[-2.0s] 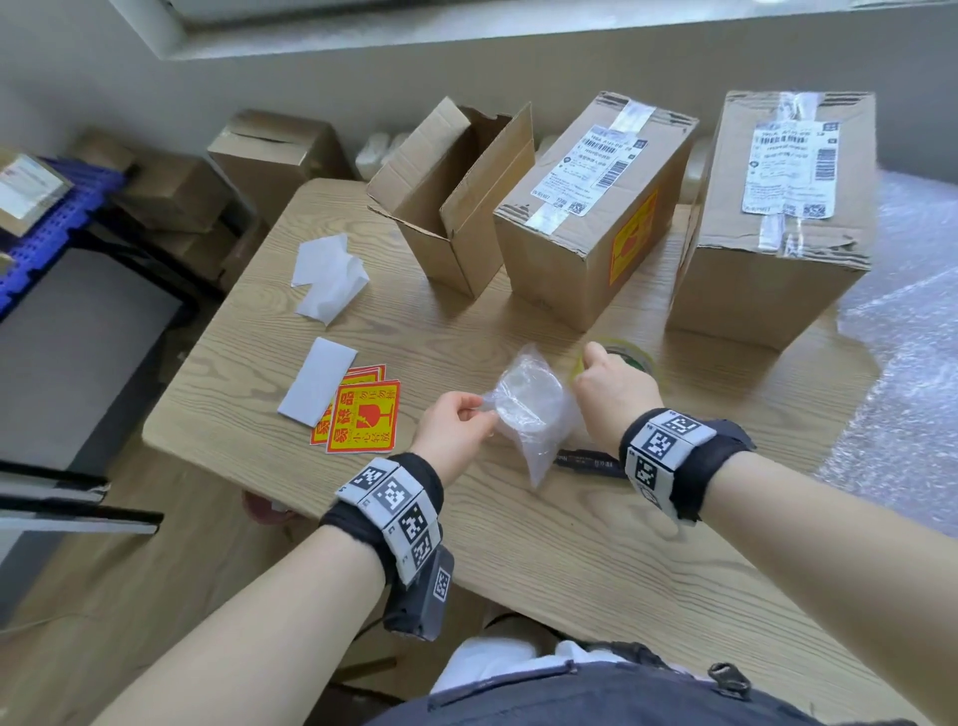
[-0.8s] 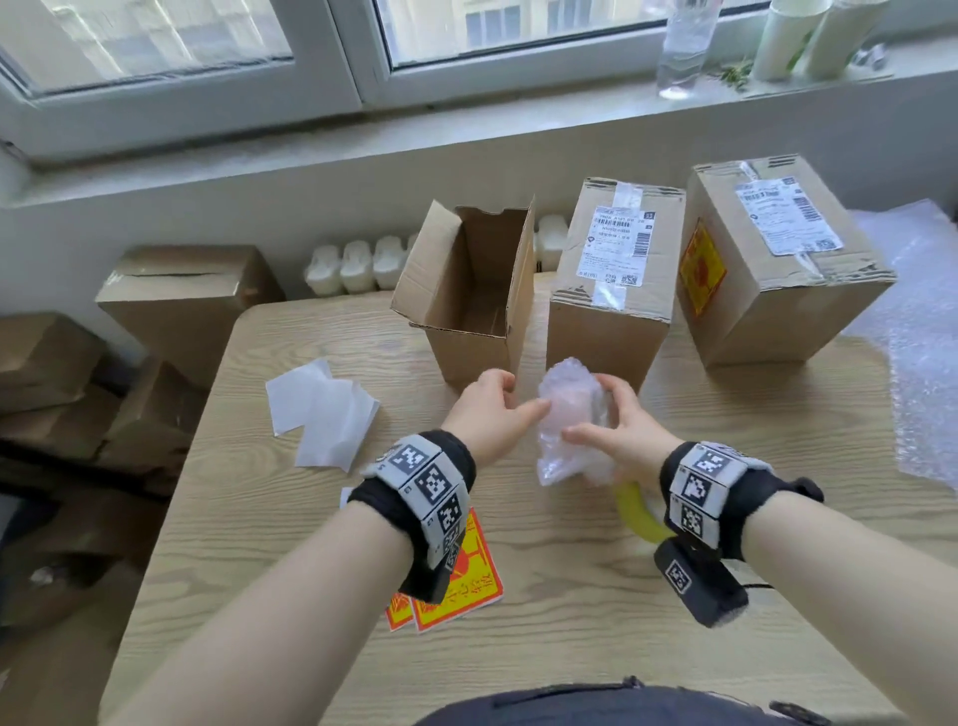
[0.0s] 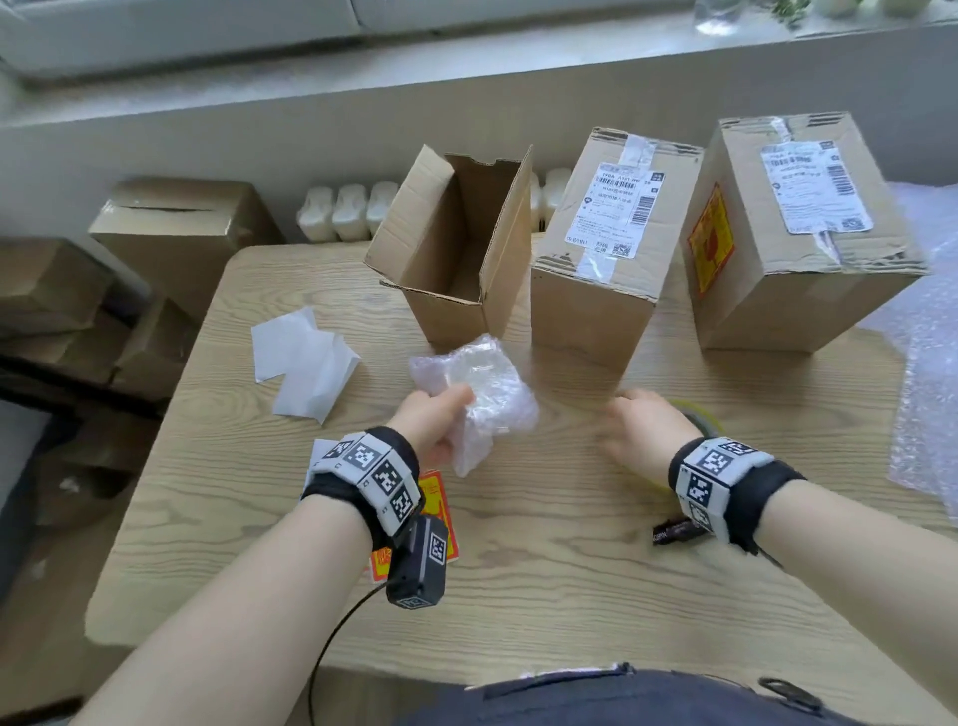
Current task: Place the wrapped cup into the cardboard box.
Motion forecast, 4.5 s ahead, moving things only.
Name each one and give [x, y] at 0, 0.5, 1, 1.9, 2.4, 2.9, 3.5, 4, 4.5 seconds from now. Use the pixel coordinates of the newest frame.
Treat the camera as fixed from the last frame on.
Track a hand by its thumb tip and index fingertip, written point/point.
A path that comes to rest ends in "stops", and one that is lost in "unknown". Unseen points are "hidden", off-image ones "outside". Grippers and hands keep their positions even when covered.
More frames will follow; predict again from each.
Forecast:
bubble-wrapped cup: [482, 394] [515, 349] [527, 252] [451, 346] [457, 374] [478, 372] stops
small unlabelled cardboard box: [458, 249] [458, 249] [469, 271] [472, 355] [473, 349] [478, 350] [484, 351] [482, 347] [476, 352]
left hand: [472, 400]/[461, 406] [457, 318]/[443, 323] [467, 318]/[486, 305] [450, 431]/[472, 421] [438, 433]/[460, 417] [451, 426]/[418, 357] [448, 373]/[441, 261] [480, 359]/[457, 302] [442, 395]/[396, 322]
right hand: [599, 431]/[601, 396] [509, 382]/[522, 302] [511, 257]/[544, 211] [447, 381]/[462, 312] [475, 370]/[480, 347] [461, 407]/[491, 348] [505, 389]/[500, 323] [502, 404]/[502, 309] [503, 403]/[502, 314]

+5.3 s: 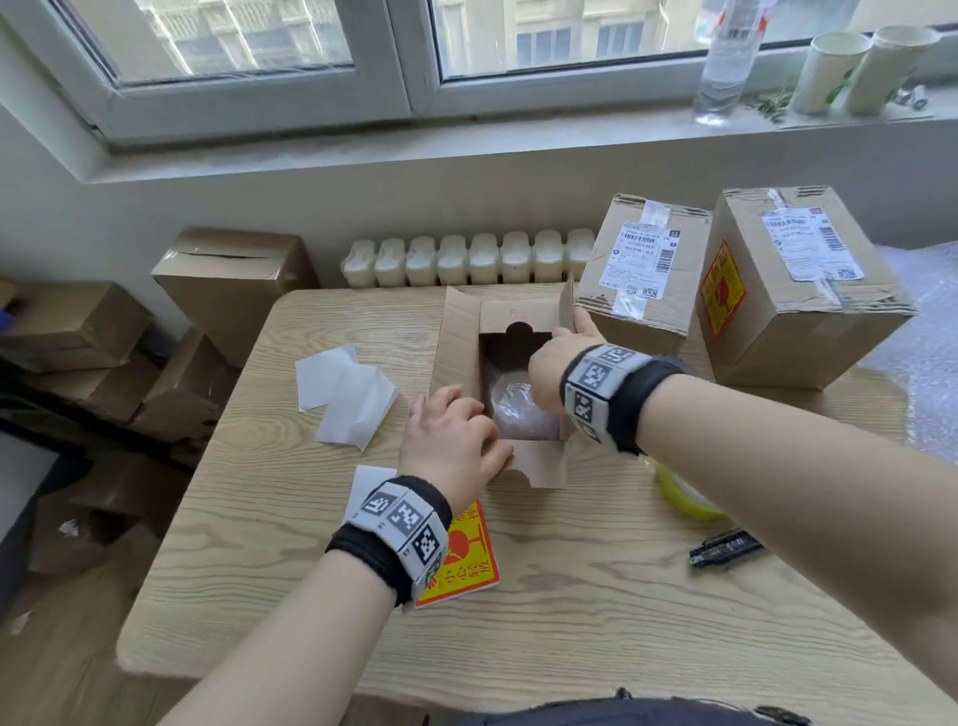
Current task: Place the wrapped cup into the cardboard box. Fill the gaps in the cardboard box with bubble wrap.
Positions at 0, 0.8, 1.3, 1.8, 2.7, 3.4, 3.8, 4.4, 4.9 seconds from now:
bubble wrap sheet: [934, 419] [934, 419] [948, 478] [938, 362] [794, 354] [631, 361] [552, 280] [531, 351] [523, 365]
left hand: [517, 436]/[497, 432] [824, 394]/[803, 381] outside/[955, 430] outside/[936, 360] [915, 342]/[876, 341] [608, 346]/[610, 342] [482, 332]/[480, 320] [475, 357]/[464, 334] [495, 380]/[502, 374]
right hand: [542, 384]/[541, 376] [848, 387]/[821, 391] outside outside outside [766, 302]/[754, 287] [663, 256]/[645, 219] [539, 281]/[520, 256] [530, 402]/[520, 383]

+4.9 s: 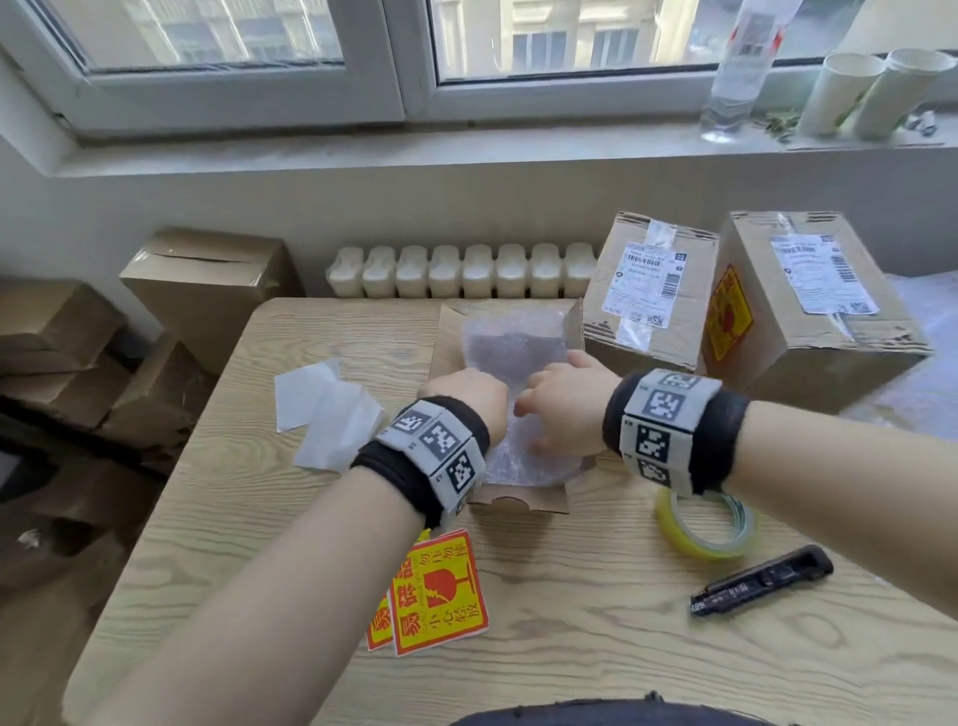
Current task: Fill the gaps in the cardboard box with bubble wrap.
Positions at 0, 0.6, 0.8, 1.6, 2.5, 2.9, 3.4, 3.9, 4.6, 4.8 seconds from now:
bubble wrap sheet: [518, 389] [519, 418] [517, 418] [512, 417] [517, 430] [512, 399] [518, 413] [545, 426] stops
left hand: [489, 412]/[496, 403] [492, 347]/[486, 320] [512, 350]/[493, 353] [484, 330]/[513, 293] [496, 431]/[506, 393] [511, 470]/[487, 455] [517, 464]/[508, 436] [734, 426]/[720, 428] [834, 485]/[808, 446] [841, 489]/[818, 462]
right hand: [527, 439]/[516, 415] [534, 462]/[519, 445] [538, 459]/[523, 444] [525, 463]/[522, 429] [527, 456]/[521, 464] [508, 446]/[525, 453] [546, 442]/[533, 449] [777, 507]/[770, 487] [902, 477]/[890, 466] [931, 517]/[951, 483]

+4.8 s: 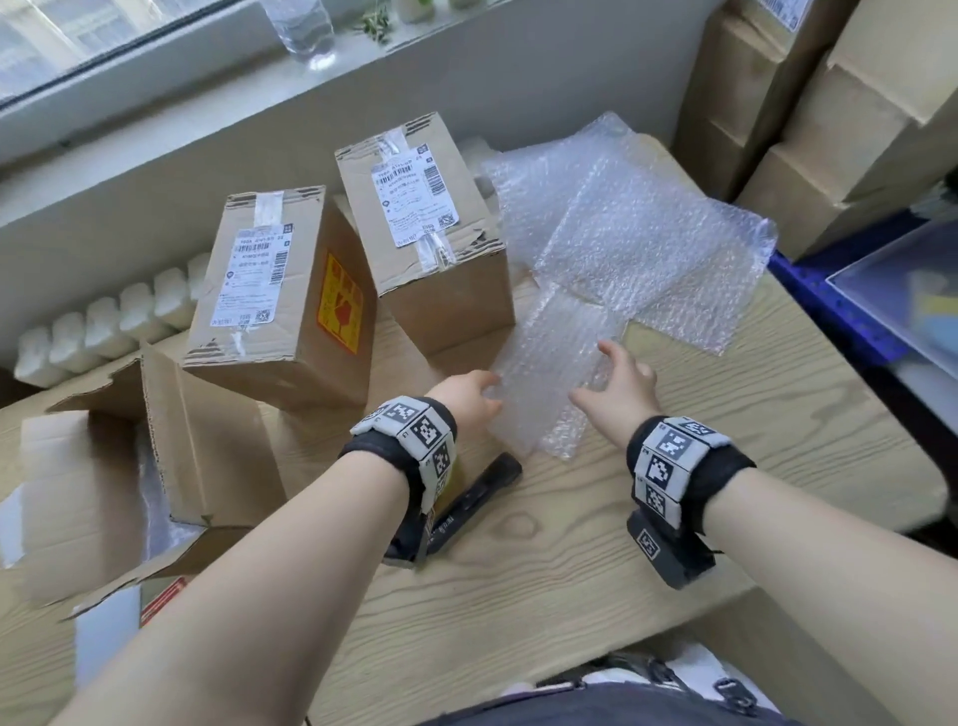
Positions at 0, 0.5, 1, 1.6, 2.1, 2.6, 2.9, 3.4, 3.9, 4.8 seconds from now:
small bubble wrap sheet: [554, 371] [546, 364] [348, 354] [119, 505] [123, 471] [148, 466] [135, 477] [152, 471] [147, 488] [147, 488]
left hand: [496, 398]/[494, 373] [496, 373]/[463, 344] [305, 384]/[293, 369] [36, 539]/[26, 492] [92, 509]/[111, 511] [113, 517]/[102, 507] [147, 542]/[161, 551] [155, 524]/[163, 493] [137, 493]/[149, 467] [512, 386]/[505, 379]
right hand: [576, 389]/[599, 344] [559, 383]/[557, 374] [336, 362]/[369, 318] [96, 507]/[116, 508] [130, 474]/[144, 448] [166, 492]/[183, 446] [159, 503]/[170, 499] [172, 486]/[185, 460] [168, 471]/[175, 467] [606, 350]/[612, 325]

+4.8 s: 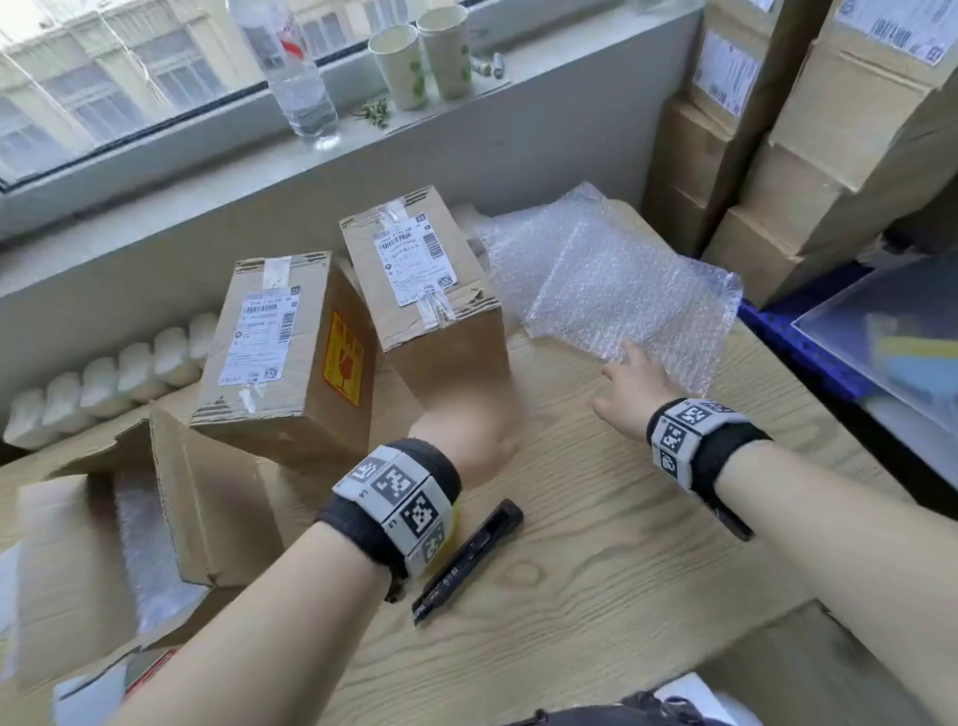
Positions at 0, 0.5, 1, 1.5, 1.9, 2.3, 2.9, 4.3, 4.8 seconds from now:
bubble wrap sheet: [636, 299] [641, 295] [511, 411] [368, 436] [156, 456] [64, 536] [136, 532] stops
left hand: [513, 433]/[505, 427] [557, 393]/[539, 365] [461, 372]/[466, 401] [282, 475]/[256, 428] [67, 513]/[93, 540] outside/[22, 635] [114, 585]/[134, 588] [82, 531]/[71, 475] [98, 525]/[101, 494]
right hand: [598, 395]/[601, 372] [628, 343]/[614, 338] [540, 383]/[531, 376] [422, 376]/[428, 307] [190, 433]/[244, 325] [57, 517]/[32, 448] [151, 547]/[149, 508] [137, 626]/[182, 569] [133, 591]/[98, 482]

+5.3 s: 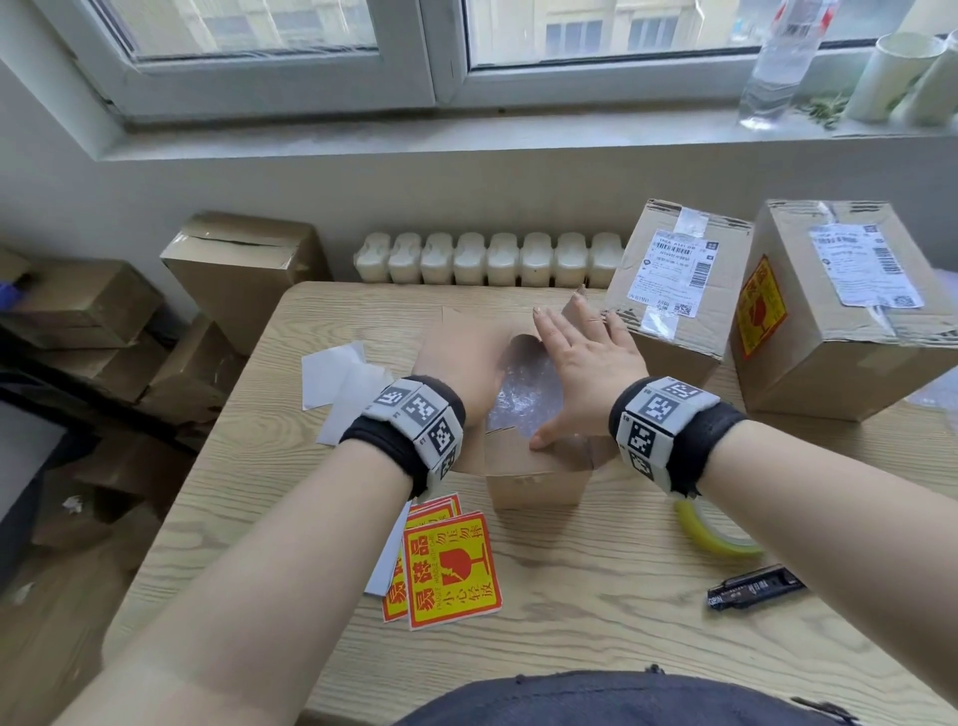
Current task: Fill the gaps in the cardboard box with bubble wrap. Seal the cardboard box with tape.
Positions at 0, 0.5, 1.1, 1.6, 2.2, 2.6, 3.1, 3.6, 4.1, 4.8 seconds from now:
yellowish tape roll: [721, 524] [721, 524] [721, 524] [721, 524] [721, 524] [725, 504] [721, 495] [742, 476] [714, 526] [734, 493]
left hand: [505, 362]/[506, 320] [541, 420]/[495, 340] [552, 471]/[513, 382] [537, 473]/[516, 384] [580, 516]/[587, 502] [678, 536]/[684, 520] [681, 477]/[676, 465] [731, 425]/[716, 431] [691, 339]/[688, 352] [619, 350]/[596, 265]
right hand: [522, 442]/[536, 307] [524, 439]/[537, 317] [497, 445]/[521, 377] [510, 441]/[527, 375] [661, 447]/[660, 417] [756, 552]/[738, 524] [774, 532]/[762, 518] [734, 524]/[736, 492] [692, 465]/[689, 486] [658, 401]/[689, 412]

